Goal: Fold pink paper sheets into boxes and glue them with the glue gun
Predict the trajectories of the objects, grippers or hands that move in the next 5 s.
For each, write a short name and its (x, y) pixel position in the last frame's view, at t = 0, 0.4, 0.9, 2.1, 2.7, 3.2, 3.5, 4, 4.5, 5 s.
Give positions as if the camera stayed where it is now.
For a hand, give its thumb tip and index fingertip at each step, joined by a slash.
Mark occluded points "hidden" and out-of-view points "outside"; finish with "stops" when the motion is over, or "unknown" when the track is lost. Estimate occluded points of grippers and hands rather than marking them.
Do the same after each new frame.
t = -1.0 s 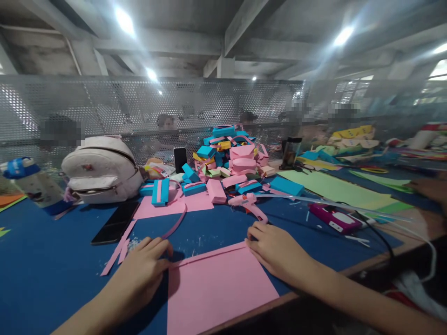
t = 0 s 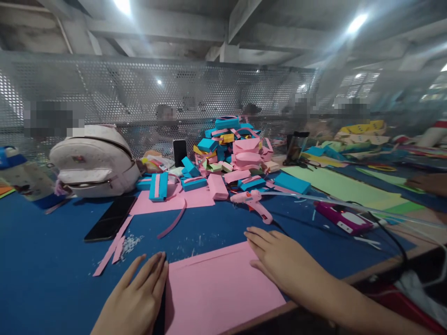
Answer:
pink paper sheet: (220, 288) (225, 292) (211, 275) (224, 296) (222, 291) (220, 290) (215, 284) (207, 261) (206, 259) (203, 250)
left hand: (150, 299)/(172, 265) (185, 262)/(196, 247) (205, 228)/(199, 240) (193, 243)/(192, 251) (194, 233)/(189, 238) (194, 234)/(190, 240) (193, 236)/(188, 239) (181, 220)/(177, 225) (183, 222)/(178, 230) (183, 224)/(176, 232)
right hand: (249, 257)/(246, 241) (245, 244)/(246, 246) (218, 217)/(215, 214) (199, 238)/(205, 247) (201, 233)/(205, 235) (201, 229)/(207, 232) (202, 223)/(205, 223) (207, 219)/(202, 215) (208, 216)/(203, 213) (206, 223)/(203, 218)

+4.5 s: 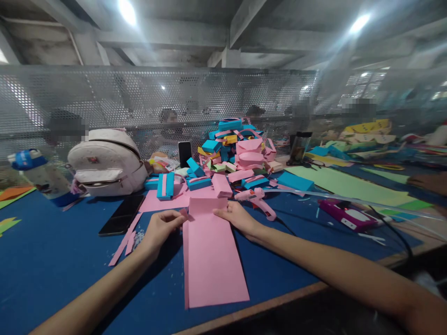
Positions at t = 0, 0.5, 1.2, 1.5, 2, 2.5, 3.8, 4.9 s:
pink paper sheet: (212, 249) (209, 242) (210, 237) (212, 237) (212, 233) (210, 228) (209, 221) (210, 216)
long pink paper strip: (186, 244) (184, 237) (185, 235) (187, 232) (187, 230) (186, 224) hidden (181, 237)
right hand: (214, 210)/(209, 209) (212, 217)/(209, 214) (211, 217)/(209, 214) (212, 214)/(209, 211) (211, 219)/(209, 216) stops

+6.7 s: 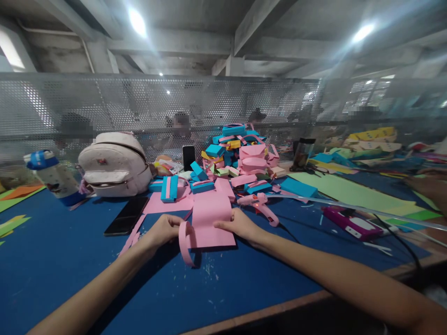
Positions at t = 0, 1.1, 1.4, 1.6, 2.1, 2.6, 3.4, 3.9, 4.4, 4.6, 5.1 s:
long pink paper strip: (183, 241) (181, 244) (185, 245) (187, 245) (186, 246) (186, 254) (183, 240) (197, 236) (212, 232) (223, 234) (222, 237)
right hand: (213, 224)/(210, 219) (212, 227)/(214, 229) (212, 225)/(213, 228) (212, 232)/(213, 231) (211, 227)/(217, 232) (212, 225)/(216, 228) (211, 222)/(215, 246) (202, 245)/(195, 235) (219, 231)/(211, 226) (224, 231)/(215, 224) (225, 235)/(217, 242)

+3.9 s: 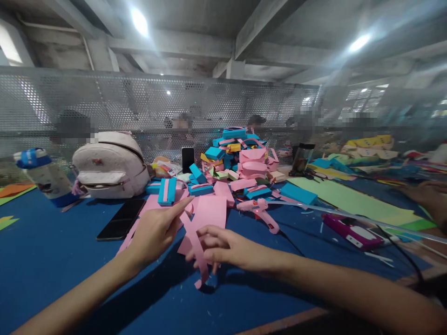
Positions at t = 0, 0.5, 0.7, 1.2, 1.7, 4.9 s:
long pink paper strip: (196, 246) (211, 241) (223, 245) (221, 248) (221, 251) hidden
pink paper box with flap: (252, 155) (252, 155) (252, 155) (252, 155) (252, 155) (200, 234)
left hand: (176, 217)/(191, 199) (173, 221)/(183, 215) (168, 200)/(175, 190) (183, 193)/(186, 168) (214, 183)/(230, 180) (187, 213)/(191, 208)
right hand: (202, 257)/(194, 244) (219, 239)/(210, 233) (224, 239)/(214, 231) (225, 243)/(217, 250) (225, 246)/(218, 254) unknown

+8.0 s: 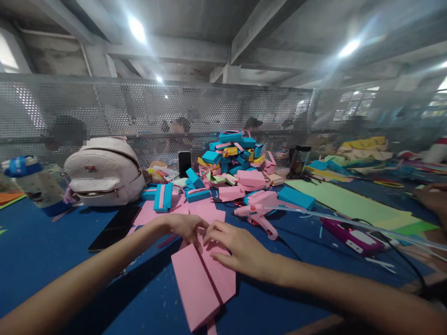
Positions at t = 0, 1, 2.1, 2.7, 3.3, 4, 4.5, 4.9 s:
long pink paper strip: (211, 326) (203, 313) (198, 288) (203, 299) (209, 304) (204, 299) (217, 300) (217, 301)
pink paper box with flap: (201, 279) (206, 257) (199, 240) (201, 246) stops
right hand: (216, 255)/(203, 247) (212, 242)/(210, 239) (210, 222)/(208, 218) (211, 208)/(204, 211) (209, 215)/(202, 208) (210, 211)/(208, 213) stops

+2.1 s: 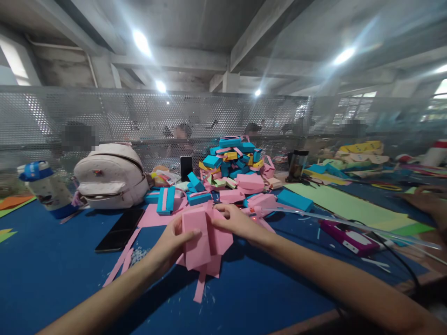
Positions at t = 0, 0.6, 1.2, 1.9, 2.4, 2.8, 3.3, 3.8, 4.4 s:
long pink paper strip: (201, 282) (206, 290) (212, 294) (206, 291) (218, 292) (218, 292) (216, 293) (216, 293) (209, 287)
left hand: (203, 229)/(205, 214) (202, 234)/(205, 215) (206, 238)/(206, 211) (205, 233)/(204, 210) (205, 232)/(206, 215) (203, 231)/(205, 215) (201, 231)/(205, 212) (205, 232)/(207, 218) (203, 234)/(196, 207)
right hand: (211, 222)/(210, 219) (212, 208)/(206, 211) (211, 215)/(204, 208) (212, 211)/(210, 213) (210, 213)/(208, 216) stops

